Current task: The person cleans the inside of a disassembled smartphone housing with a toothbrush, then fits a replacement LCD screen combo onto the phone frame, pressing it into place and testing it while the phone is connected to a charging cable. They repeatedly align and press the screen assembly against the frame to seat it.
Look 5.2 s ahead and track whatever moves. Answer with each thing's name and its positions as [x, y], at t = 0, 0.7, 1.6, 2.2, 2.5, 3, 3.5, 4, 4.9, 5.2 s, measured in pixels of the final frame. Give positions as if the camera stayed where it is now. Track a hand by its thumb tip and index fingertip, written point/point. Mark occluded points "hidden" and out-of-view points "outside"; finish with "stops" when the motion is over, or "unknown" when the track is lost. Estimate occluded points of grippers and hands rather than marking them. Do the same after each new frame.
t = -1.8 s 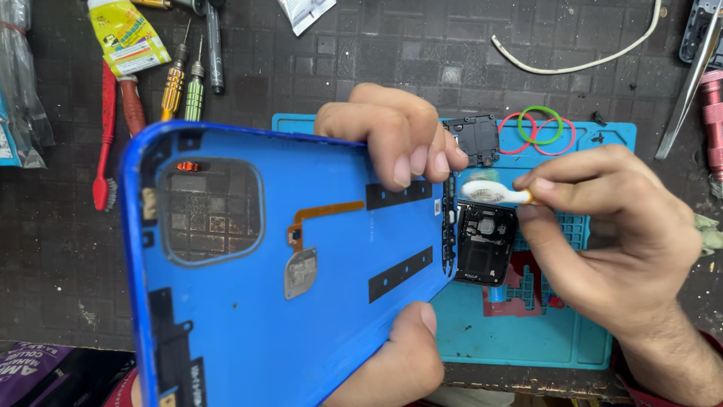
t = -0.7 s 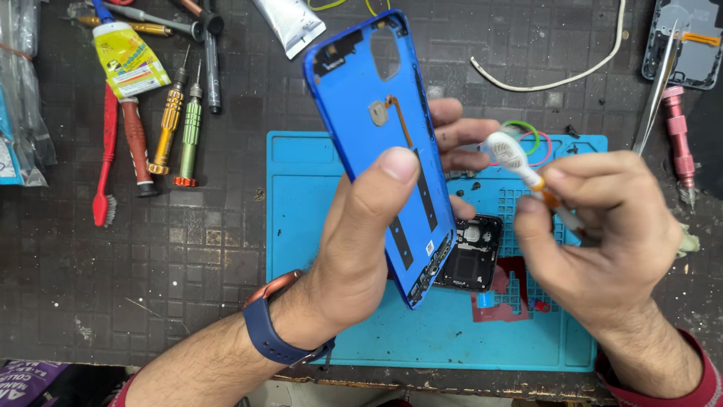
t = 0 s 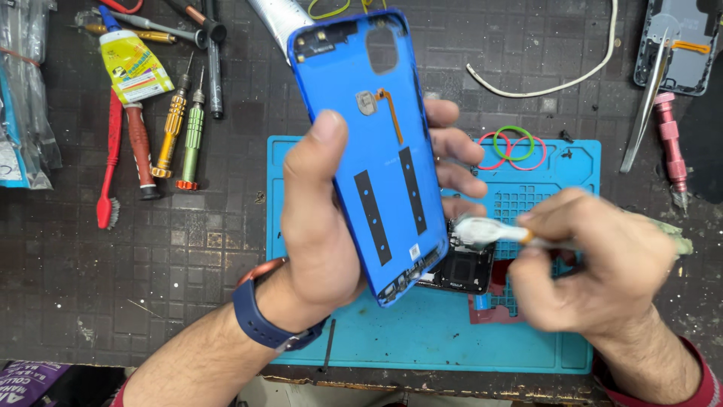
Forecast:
blue phone back cover: [373, 158] [437, 218] [337, 159] [330, 181] [345, 188] [362, 195] [358, 194] [361, 196] [302, 182] [287, 197]
orange and white toothbrush: [526, 236] [541, 156] [490, 207] [496, 211] [491, 209] [497, 211] [489, 213] [495, 213] [477, 234] [478, 213]
left hand: [325, 100]/[445, 112] [400, 126]/[513, 207] [345, 171]/[381, 97] [340, 202]/[357, 102] [372, 187]/[373, 106] [399, 196]/[395, 112] [402, 201]/[397, 116] [405, 204]/[398, 118] [387, 206]/[348, 114] [390, 216]/[337, 120]
right hand: [544, 234]/[550, 231] [551, 159]/[568, 150] [496, 206]/[504, 189] [502, 212]/[515, 195] [494, 214]/[506, 196] [498, 211]/[515, 194] [495, 214]/[510, 198] [496, 212]/[513, 196] [488, 243]/[497, 236] [491, 232]/[500, 222]

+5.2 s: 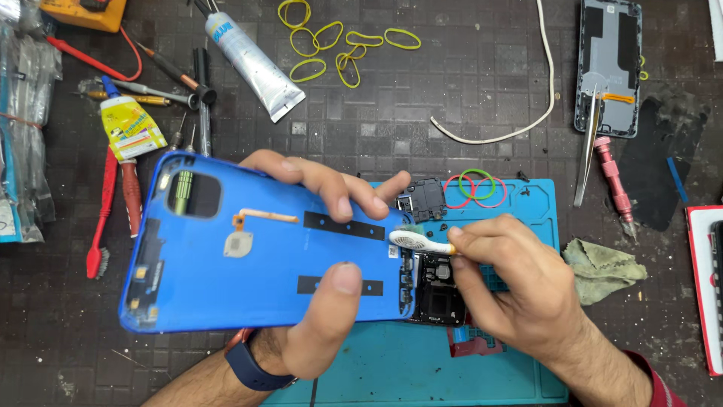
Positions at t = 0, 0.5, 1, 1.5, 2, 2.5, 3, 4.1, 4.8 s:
blue phone back cover: [265, 246] [317, 200] [400, 207] [374, 192] [343, 87] [334, 99] [355, 96] stops
orange and white toothbrush: [450, 249] [527, 240] [465, 248] [533, 184] [540, 180] [521, 180] [505, 186] [451, 192] [454, 203]
small black speaker module: hidden hidden hidden hidden [358, 196] [358, 196] [358, 196] [373, 186] [367, 107]
left hand: [359, 259]/[312, 175] [313, 215]/[343, 169] [388, 179]/[399, 175] [348, 173]/[360, 159] [319, 117]/[311, 108] [343, 141]/[343, 124] [363, 222]/[370, 180] [353, 197]/[360, 182] [345, 122]/[350, 104]
right hand: [463, 266]/[469, 257] [521, 254]/[537, 243] [486, 242]/[489, 238] [531, 188]/[543, 178] [530, 176]/[543, 167] [513, 180]/[523, 171] [501, 187]/[509, 177] [419, 222]/[431, 179] [421, 219]/[444, 183]

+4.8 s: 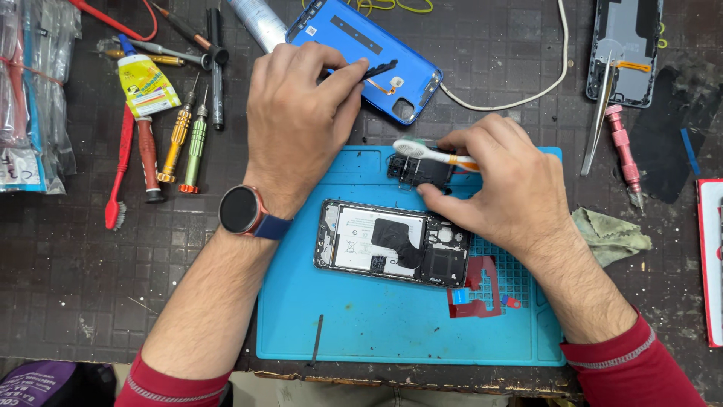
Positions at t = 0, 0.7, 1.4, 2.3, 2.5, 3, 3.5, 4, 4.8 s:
blue phone back cover: [364, 59] [367, 58] [393, 90] [393, 100] stops
orange and white toothbrush: [458, 161] [473, 142] [520, 107] [601, 117] [565, 129] [558, 129] [568, 142] stops
small black speaker module: [376, 70] [377, 80] [411, 106] stops
black plastic motherboard cover: [420, 170] [422, 168] [464, 125] stops
phone with black WD replacement screen: outside outside outside outside outside outside outside outside [624, 283]
left hand: [353, 85]/[359, 66] [333, 98]/[335, 79] [375, 130]/[375, 117] [434, 202]/[423, 195] [439, 216]/[436, 207] [431, 234]/[445, 225] [437, 241]/[449, 232] [442, 239]/[448, 235] [514, 299]/[514, 220]
right hand: [426, 186]/[450, 150] [451, 163]/[459, 144] [499, 121]/[502, 112] [603, 142]/[608, 100] [570, 143]/[572, 114] [572, 141]/[571, 116] [709, 279]/[704, 281] [685, 284]/[675, 279] [524, 321]/[603, 284]

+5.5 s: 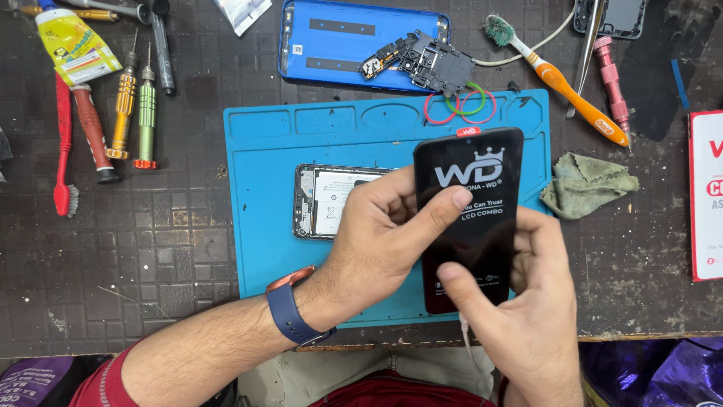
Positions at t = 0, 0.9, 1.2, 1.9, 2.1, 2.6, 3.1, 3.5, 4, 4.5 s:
phone with black WD replacement screen: [468, 220] [460, 232] [460, 235] [460, 234] [460, 230] stops
white charging cable: [470, 353] [461, 363] [458, 363] stops
right hand: [447, 266]/[493, 213] [512, 240]/[507, 230] [509, 244]/[507, 237] [508, 240]/[508, 235] [510, 233]/[505, 228] [508, 228]/[503, 229] [505, 227]/[502, 227] stops

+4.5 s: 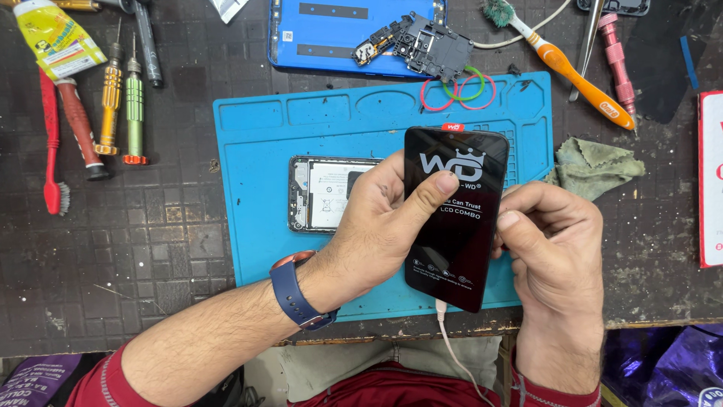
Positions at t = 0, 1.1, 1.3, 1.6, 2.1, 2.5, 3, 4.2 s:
phone with black WD replacement screen: [454, 218] [453, 218] [454, 219] [454, 218] [455, 219] [457, 220] [456, 219] [421, 223]
left hand: [447, 178]/[459, 171] [447, 179]/[459, 172] [447, 179]/[459, 172] [446, 179]/[459, 172] [447, 179]/[460, 173] [448, 181]/[459, 174] [449, 181]/[459, 172] [392, 171]/[455, 144]
right hand: [502, 216]/[500, 218] [502, 216]/[501, 217] [502, 216]/[502, 217] [502, 217]/[500, 218] [503, 216]/[503, 217] [505, 217]/[502, 218] [505, 219]/[504, 217] [429, 291]/[457, 252]

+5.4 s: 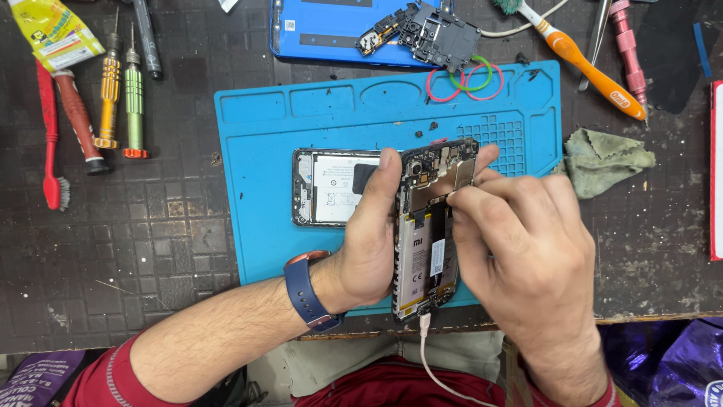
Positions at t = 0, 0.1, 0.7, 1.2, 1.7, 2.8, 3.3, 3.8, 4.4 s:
orange and white toothbrush: [567, 51] [567, 51] [567, 51] [567, 51] [567, 51] [567, 51] [567, 51] [567, 51] [577, 183]
left hand: [385, 147]/[490, 156] [386, 149]/[489, 156] [381, 150]/[485, 159] [387, 151]/[484, 165] [381, 153]/[478, 156] [376, 157]/[485, 166] [378, 142]/[491, 151] [397, 142]/[491, 157] [459, 244]/[498, 175]
right hand: [463, 209]/[461, 190] [465, 203]/[462, 188] [455, 211]/[458, 196] [460, 206]/[464, 195] [472, 200]/[474, 188] [481, 268]/[523, 237] [511, 274]/[522, 237] [595, 93]/[611, 67] [577, 189]/[589, 158]

